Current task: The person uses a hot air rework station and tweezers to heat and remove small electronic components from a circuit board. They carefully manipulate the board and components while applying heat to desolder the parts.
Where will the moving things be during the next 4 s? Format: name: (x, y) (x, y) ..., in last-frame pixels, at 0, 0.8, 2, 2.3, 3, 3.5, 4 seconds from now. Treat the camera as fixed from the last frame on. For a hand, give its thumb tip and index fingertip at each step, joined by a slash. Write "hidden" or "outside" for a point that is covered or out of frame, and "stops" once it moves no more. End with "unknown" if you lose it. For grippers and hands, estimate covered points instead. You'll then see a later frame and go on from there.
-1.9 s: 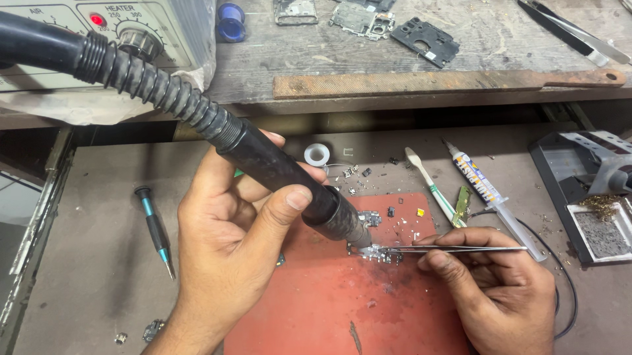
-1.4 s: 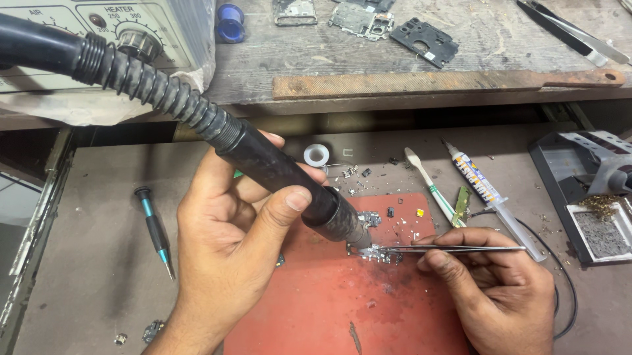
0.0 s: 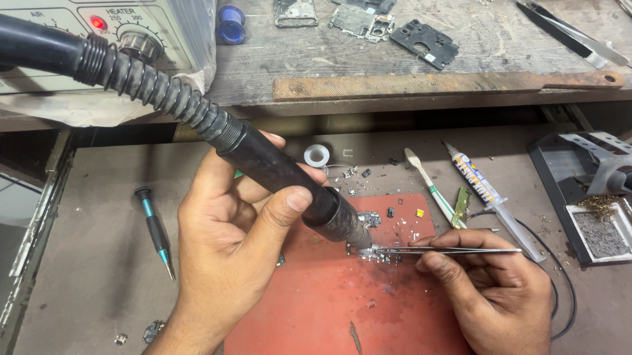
slim metal tweezers: (448, 250) (446, 251) (494, 236) (501, 231) (507, 229) (508, 227) (498, 227)
right hand: (433, 259)/(438, 242) (432, 260)/(436, 243) (477, 236)/(488, 224) (484, 232)/(490, 217) (488, 231)/(493, 217) (490, 231)/(496, 213) (479, 230)/(483, 217)

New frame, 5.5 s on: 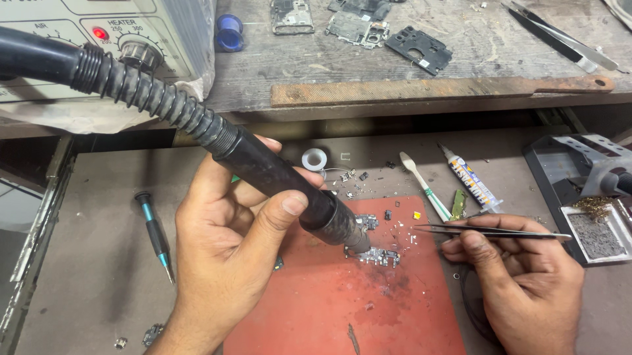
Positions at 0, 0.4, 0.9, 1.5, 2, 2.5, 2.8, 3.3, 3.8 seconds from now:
black hot air gun handpiece: (266, 172) (267, 171) (266, 171) (267, 171) (266, 170) (287, 179) (308, 189) (303, 185) (302, 186)
slim metal tweezers: (492, 232) (488, 231) (488, 232) (487, 232) (496, 235) (488, 266) (486, 267) (482, 268) (480, 269)
left hand: (295, 198)/(272, 152) (296, 199)/(273, 151) (295, 199)/(272, 150) (295, 198)/(272, 150) (296, 198)/(273, 150) (317, 209)/(294, 160) (336, 217)/(313, 165) stops
right hand: (473, 234)/(472, 221) (470, 235)/(471, 220) (470, 234)/(469, 221) (469, 236)/(470, 221) (476, 237)/(478, 224) (474, 269)/(475, 252) (469, 273)/(469, 256) (463, 273)/(464, 256) (461, 275)/(463, 258)

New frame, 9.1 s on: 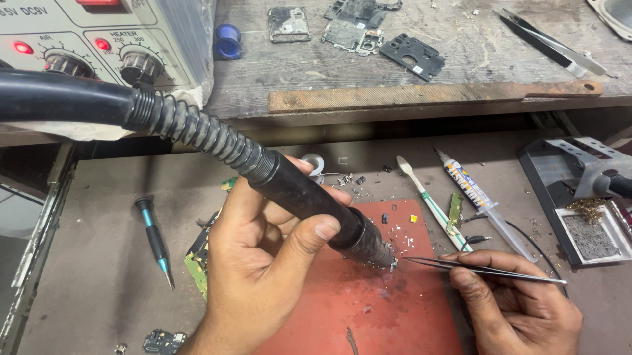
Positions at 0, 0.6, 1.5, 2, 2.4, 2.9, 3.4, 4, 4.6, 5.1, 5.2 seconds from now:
black hot air gun handpiece: (300, 193) (300, 193) (300, 192) (256, 178) (228, 167) (241, 171) stops
slim metal tweezers: (484, 270) (484, 270) (484, 269) (498, 261) (498, 234) (474, 233) (473, 234) (466, 233) stops
left hand: (327, 222)/(304, 173) (329, 222)/(306, 172) (329, 221)/(306, 173) (291, 198)/(260, 153) (267, 183)/(231, 142) (276, 189)/(243, 146) (277, 191)/(247, 148) stops
right hand: (463, 271)/(468, 256) (464, 272)/(469, 255) (464, 272)/(469, 257) (476, 261)/(485, 246) (475, 237)/(479, 222) (456, 238)/(457, 224) (451, 237)/(453, 223) (444, 238)/(446, 224) stops

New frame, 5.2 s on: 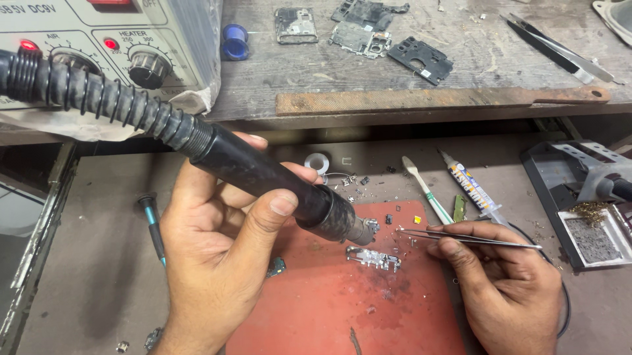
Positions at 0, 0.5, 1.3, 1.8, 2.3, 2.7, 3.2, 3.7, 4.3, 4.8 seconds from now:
black hot air gun handpiece: (254, 173) (253, 172) (254, 173) (258, 175) (278, 182) stops
slim metal tweezers: (470, 239) (471, 239) (483, 248) (463, 257) (461, 256) (460, 257) (470, 267) (459, 274) (457, 285) (460, 286)
left hand: (287, 193)/(259, 149) (287, 192)/(258, 149) (286, 193)/(257, 150) (288, 199)/(262, 153) (306, 208)/(284, 160) stops
right hand: (450, 243)/(450, 229) (450, 243)/(451, 228) (460, 252)/(463, 234) (446, 269)/(447, 251) (449, 267)/(446, 249) (447, 270)/(444, 249) (457, 276)/(455, 256) (446, 281)/(448, 263) (432, 285)/(438, 270) (434, 285)/(439, 271)

